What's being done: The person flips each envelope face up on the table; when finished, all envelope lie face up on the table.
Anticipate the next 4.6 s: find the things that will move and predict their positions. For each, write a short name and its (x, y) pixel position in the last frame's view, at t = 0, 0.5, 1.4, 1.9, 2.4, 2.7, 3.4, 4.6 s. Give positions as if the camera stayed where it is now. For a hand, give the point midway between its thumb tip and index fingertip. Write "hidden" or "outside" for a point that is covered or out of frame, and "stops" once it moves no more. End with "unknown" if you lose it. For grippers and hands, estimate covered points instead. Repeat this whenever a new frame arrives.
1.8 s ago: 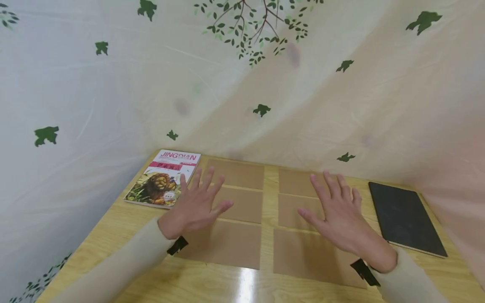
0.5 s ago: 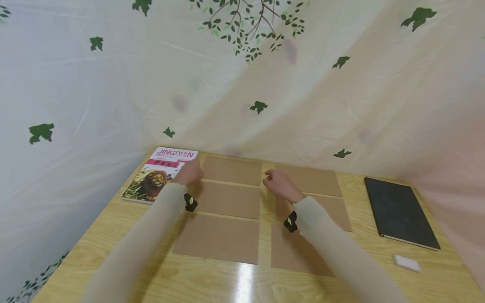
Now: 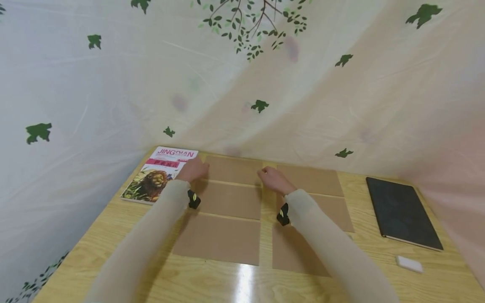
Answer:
brown paper envelope: (232, 170) (232, 170) (231, 168) (232, 166) (234, 164) (235, 162) (237, 154) (241, 150)
left hand: (206, 168) (206, 156) (201, 152) (199, 148) (201, 143) (204, 141) (212, 129) (219, 122)
right hand: (260, 172) (264, 167) (266, 164) (267, 165) (260, 160) (256, 158) (254, 156) (255, 148)

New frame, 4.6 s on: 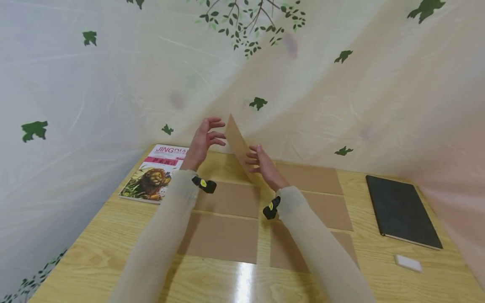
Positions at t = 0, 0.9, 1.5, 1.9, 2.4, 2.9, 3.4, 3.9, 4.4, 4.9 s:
brown paper envelope: (239, 148) (243, 146) (242, 145) (246, 145) (248, 145) (252, 147) (256, 148) (259, 150) (253, 157) (245, 165)
left hand: (216, 120) (228, 123) (231, 126) (236, 129) (240, 133) (245, 137) (246, 144) (243, 150) (235, 150) (224, 148)
right hand: (254, 146) (259, 138) (259, 134) (266, 126) (268, 124) (276, 121) (286, 121) (291, 124) (288, 140) (281, 154)

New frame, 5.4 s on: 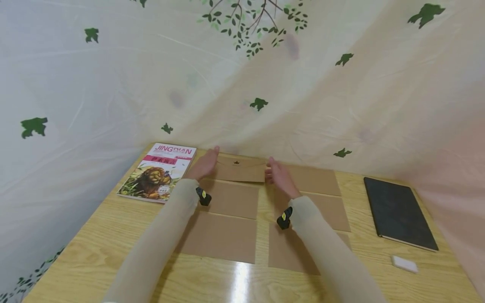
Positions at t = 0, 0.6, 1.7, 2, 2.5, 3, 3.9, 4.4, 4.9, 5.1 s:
brown paper envelope: (308, 180) (308, 180) (308, 180) (308, 180) (308, 180) (308, 180) (310, 176) (310, 175) (308, 172) (307, 170)
left hand: (216, 147) (218, 148) (238, 146) (254, 151) (275, 157) (278, 158) (278, 164) (279, 162) (280, 150) (280, 147)
right hand: (270, 161) (265, 164) (279, 155) (298, 158) (321, 166) (329, 172) (331, 173) (334, 173) (328, 170) (326, 168)

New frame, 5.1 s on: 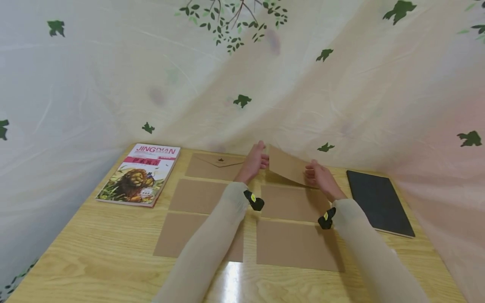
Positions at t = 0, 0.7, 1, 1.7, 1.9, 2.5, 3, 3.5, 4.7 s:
brown paper envelope: (290, 167) (287, 158) (286, 156) (289, 154) (291, 154) (297, 152) (307, 152) (313, 158) (298, 176)
left hand: (265, 144) (266, 134) (268, 131) (280, 129) (283, 130) (294, 137) (299, 150) (292, 158) (280, 161)
right hand: (310, 163) (302, 161) (298, 160) (295, 152) (299, 145) (311, 128) (327, 130) (342, 137) (331, 167)

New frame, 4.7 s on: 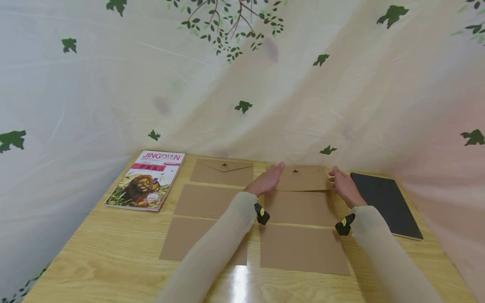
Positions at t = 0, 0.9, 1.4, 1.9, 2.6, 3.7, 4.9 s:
left hand: (282, 164) (280, 163) (270, 154) (229, 156) (183, 191) stops
right hand: (333, 170) (327, 176) (316, 171) (299, 174) (264, 195) (234, 215) (235, 217)

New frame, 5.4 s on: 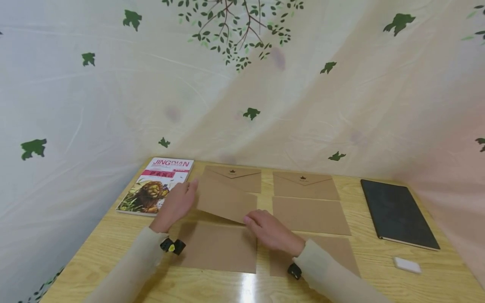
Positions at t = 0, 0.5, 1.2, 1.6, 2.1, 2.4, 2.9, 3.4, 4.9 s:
brown paper envelope: (224, 201) (224, 193) (228, 184) (232, 181) (239, 181) (243, 182) (255, 182) (266, 185) (224, 206)
left hand: (195, 189) (198, 168) (206, 159) (215, 160) (228, 165) (234, 170) (246, 178) (251, 191) (212, 193)
right hand: (244, 219) (243, 194) (244, 182) (245, 179) (255, 169) (262, 164) (280, 159) (302, 161) (256, 196)

